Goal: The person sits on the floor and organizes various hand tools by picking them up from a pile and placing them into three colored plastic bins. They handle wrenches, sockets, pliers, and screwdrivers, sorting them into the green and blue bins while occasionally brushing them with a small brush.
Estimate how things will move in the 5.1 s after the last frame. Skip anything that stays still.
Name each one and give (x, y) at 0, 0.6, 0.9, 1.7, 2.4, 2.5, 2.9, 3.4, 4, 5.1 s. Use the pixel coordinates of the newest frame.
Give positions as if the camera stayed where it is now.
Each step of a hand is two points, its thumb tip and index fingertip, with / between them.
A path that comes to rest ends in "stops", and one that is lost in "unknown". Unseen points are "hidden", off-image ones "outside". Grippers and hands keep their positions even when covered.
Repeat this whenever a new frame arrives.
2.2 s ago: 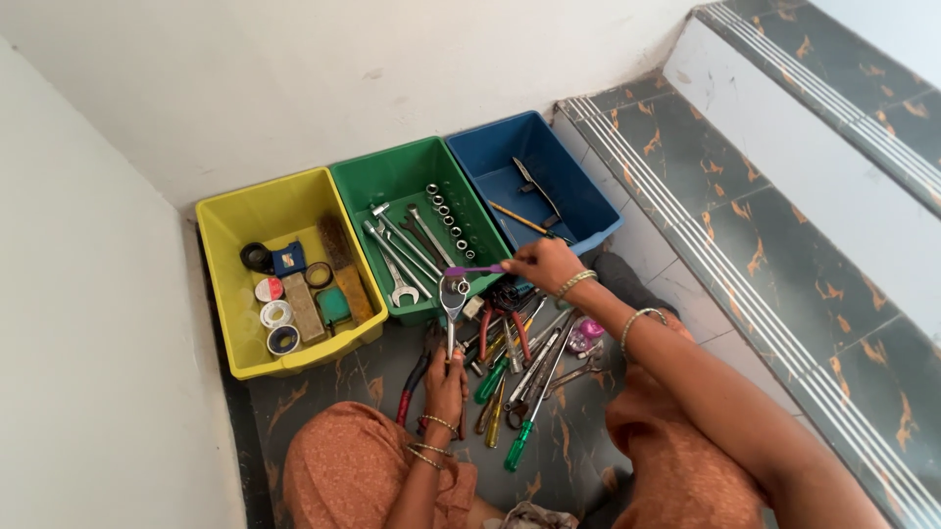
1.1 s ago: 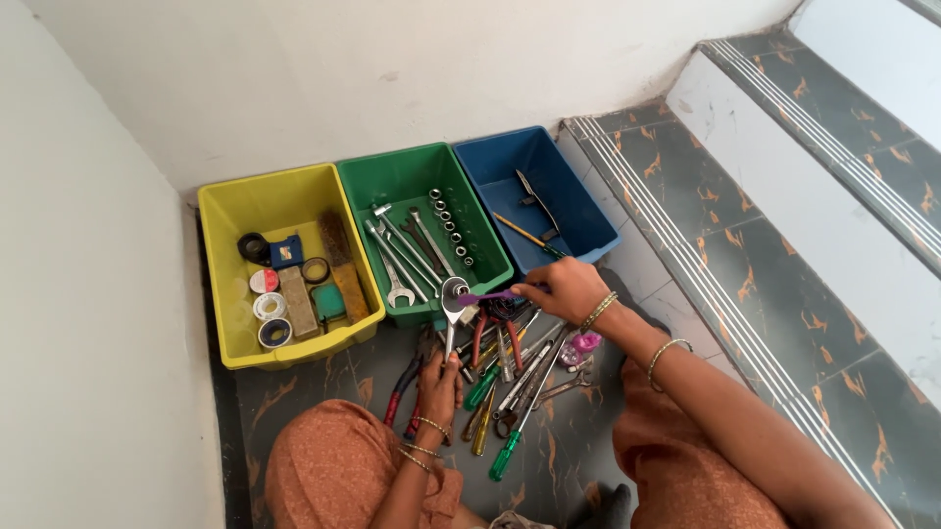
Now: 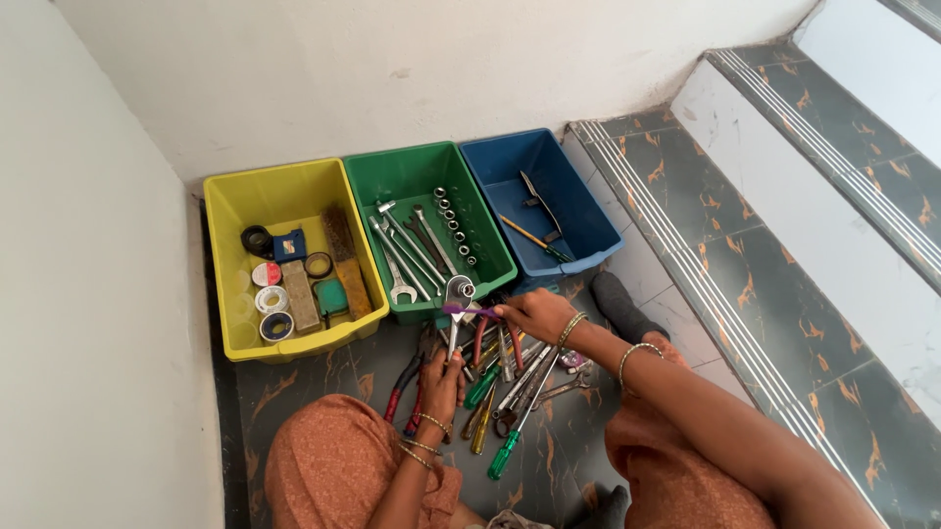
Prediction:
purple toothbrush: (490, 312) (497, 314) (494, 338) (478, 365) (483, 351) (484, 355) (496, 401) (492, 387) (478, 359) (478, 347)
left hand: (458, 353)/(463, 367) (459, 353)/(463, 368) (463, 355)/(466, 366) (401, 335)/(442, 332) (405, 338)/(444, 335) (404, 338)/(443, 336) (437, 347)/(438, 349) (429, 341)/(444, 345) stops
right hand: (496, 311)/(513, 327) (506, 310)/(527, 332) (503, 330)/(526, 351) (488, 365)/(518, 379) (493, 352)/(514, 363) (495, 358)/(522, 370) (508, 398)/(536, 404) (508, 382)/(527, 392) (489, 353)/(507, 365) (488, 344)/(514, 355)

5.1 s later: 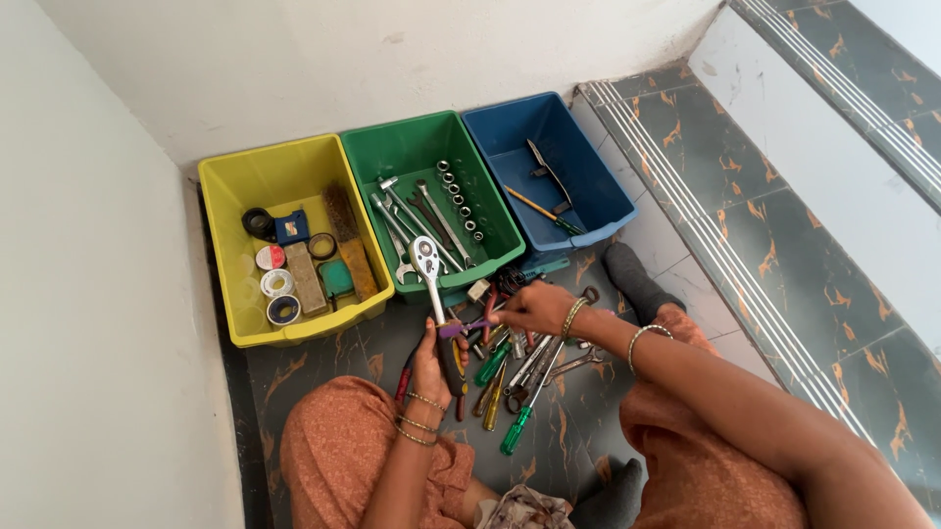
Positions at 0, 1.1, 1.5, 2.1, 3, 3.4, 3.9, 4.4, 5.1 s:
ratchet wrench with black and yellow handle: (440, 316) (439, 315) (443, 319) (443, 318) (442, 320) (442, 321) (448, 323) (462, 328) (445, 326)
purple toothbrush: (484, 323) (483, 352) (486, 358) (484, 324) (487, 360) (483, 337) (488, 342) (496, 342) (491, 359)
left hand: (426, 321)/(456, 324) (426, 321)/(456, 325) (430, 322)/(462, 332) (430, 323)/(460, 328) (429, 324)/(459, 331) (429, 326)/(461, 339) (436, 329)/(465, 344) (448, 330)/(476, 346) (432, 324)/(464, 339)
right hand: (494, 320)/(521, 331) (491, 348)/(527, 363) (494, 354)/(529, 365) (493, 320)/(522, 336) (497, 352)/(525, 359) (494, 330)/(519, 339) (497, 337)/(518, 342) (503, 334)/(528, 338) (501, 353)/(528, 359)

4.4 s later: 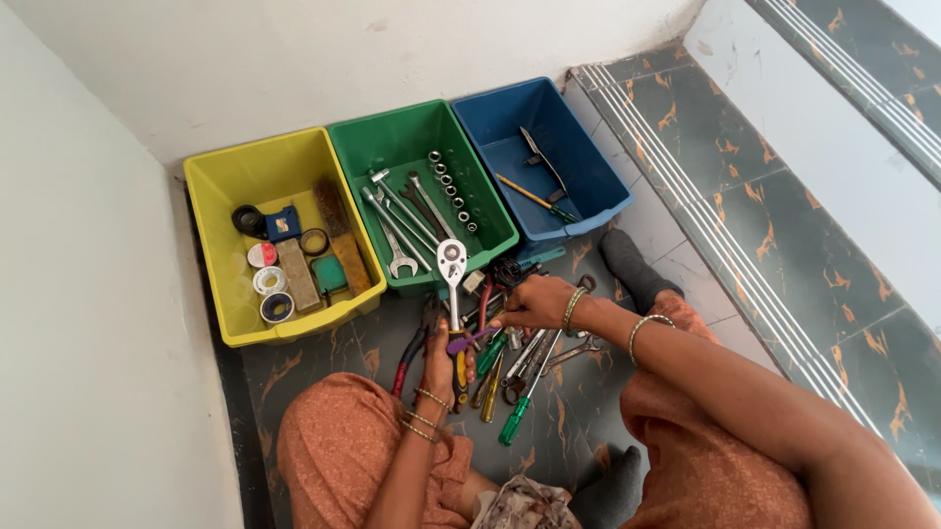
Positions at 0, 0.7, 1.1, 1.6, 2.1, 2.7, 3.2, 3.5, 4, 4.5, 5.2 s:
ratchet wrench with black and yellow handle: (454, 319) (437, 318) stops
purple toothbrush: (488, 332) (485, 349) (480, 334) (486, 351) (477, 322) (486, 354) (484, 357) (485, 348) (483, 357) (498, 358) (502, 365)
right hand: (495, 324)/(521, 327) (493, 343)/(522, 348) (488, 326)/(513, 327) (496, 344)/(523, 348) (485, 316)/(503, 318) (494, 346)/(520, 341) (493, 351)/(516, 351) (492, 343)/(517, 335) (491, 351)/(515, 351) (510, 359)/(534, 348) (501, 364)/(499, 350)

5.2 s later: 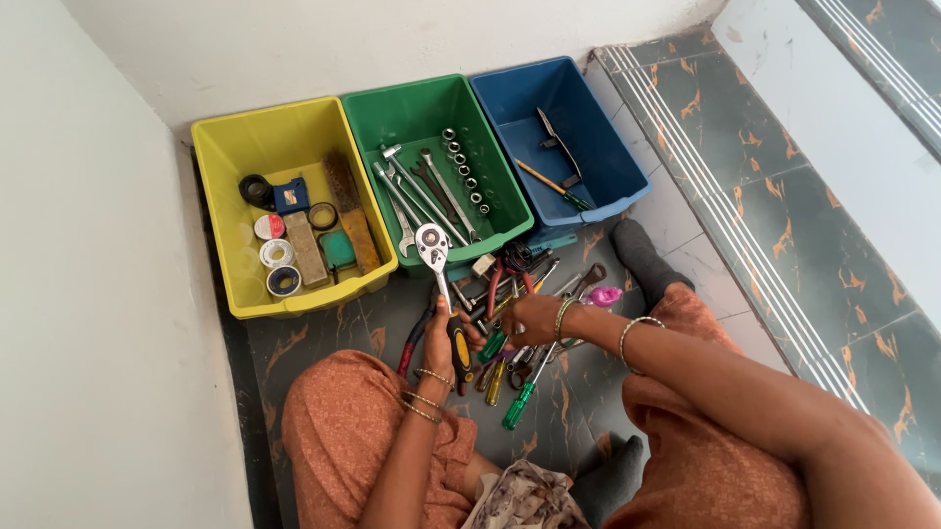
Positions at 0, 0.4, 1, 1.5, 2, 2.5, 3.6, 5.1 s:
ratchet wrench with black and yellow handle: (447, 304) (452, 305) (459, 305) (443, 248) (451, 201) (432, 203) (443, 188) (445, 203)
left hand: (435, 300)/(464, 318) (440, 304)/(470, 319) (482, 322)/(481, 313) (474, 263)/(461, 258) (482, 207)/(459, 218) (449, 198)/(451, 216) (456, 202)/(444, 191) (464, 219)/(465, 208)
right hand: (510, 349)/(508, 335) (476, 366)/(490, 345) (473, 363)/(469, 312) (463, 289)/(456, 283) (465, 229)/(462, 229) (459, 206)/(447, 219) (468, 192)/(458, 202) (470, 217)/(461, 205)

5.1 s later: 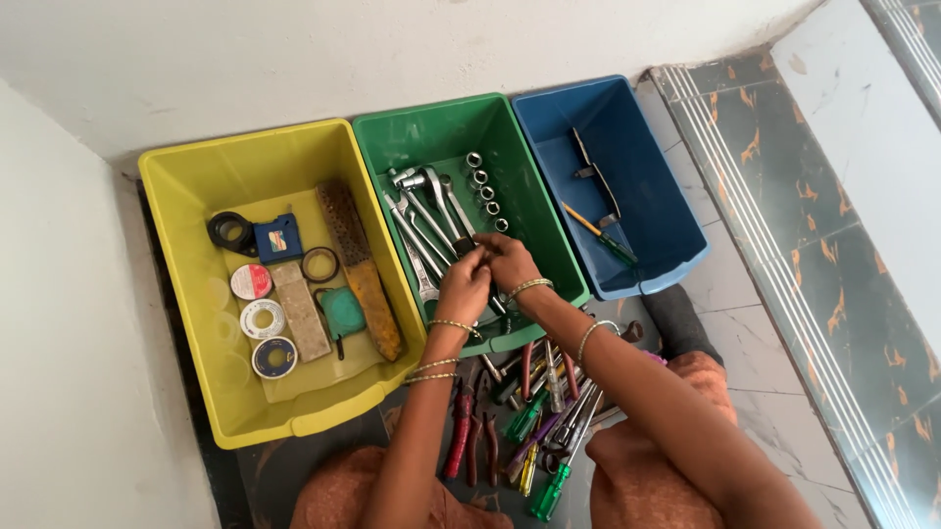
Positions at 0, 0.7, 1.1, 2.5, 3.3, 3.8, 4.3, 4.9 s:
purple toothbrush: (540, 433) (540, 433) (540, 433) (540, 433) (540, 433) (546, 439) (655, 397) (744, 394)
long rusty ring spanner: (591, 397) (591, 397) (591, 397) (591, 397) (591, 397) (584, 398) (623, 420) (640, 404)
left hand: (486, 266)/(484, 246) (524, 273)/(523, 276) (586, 330)/(569, 341) (509, 444)/(513, 447) (528, 409)/(524, 407) (508, 397)/(508, 396) (563, 440)/(548, 388) (566, 479)/(561, 456)
right hand: (488, 257)/(476, 237) (529, 283)/(509, 270) (583, 336)/(558, 338) (549, 443)/(526, 436) (572, 444)/(547, 430) (569, 426)/(548, 412) (625, 425)/(630, 407) (691, 378)/(684, 381)

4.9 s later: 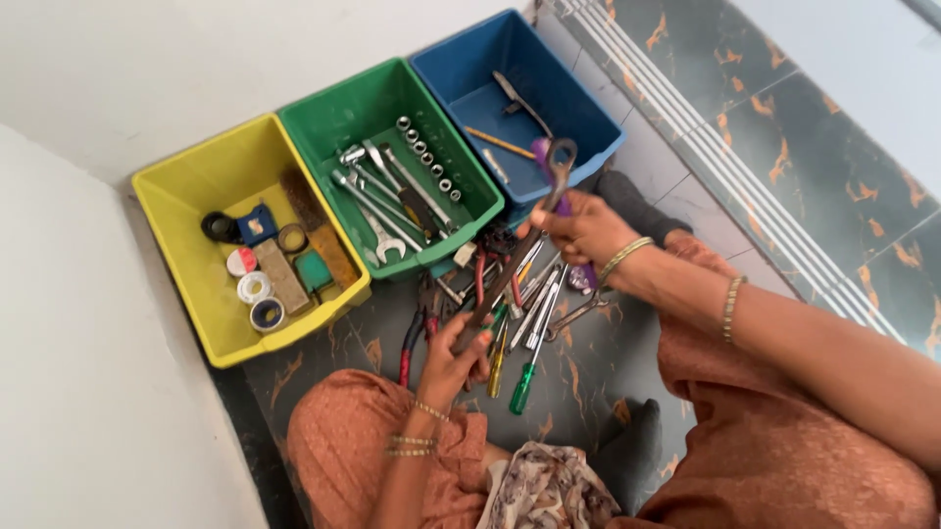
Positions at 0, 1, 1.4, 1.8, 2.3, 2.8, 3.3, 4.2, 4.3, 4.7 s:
purple toothbrush: (563, 210) (502, 295) (493, 287) (481, 308) (509, 210) (519, 232) (534, 233) (505, 276) (498, 306) (492, 309)
long rusty ring spanner: (518, 256) (451, 261) (435, 256) (438, 255) (460, 264) (478, 270) (482, 271) (460, 289) (458, 288) (464, 277)
left hand: (485, 334)/(489, 325) (449, 339)/(467, 341) (472, 334)/(464, 343) (478, 332)/(463, 334) (492, 345)/(467, 343) (485, 343)/(467, 347) (481, 346)/(472, 353) (472, 352)/(480, 352) (466, 353)/(479, 349) (501, 355)/(504, 342)
right hand: (534, 216)/(538, 224) (510, 298)/(500, 290) (501, 299)/(495, 288) (494, 316)/(489, 302) (518, 222)/(512, 210) (530, 238)/(527, 233) (536, 238)/(529, 251) (512, 284)/(514, 287) (506, 309)/(504, 309) (501, 310)/(502, 310)

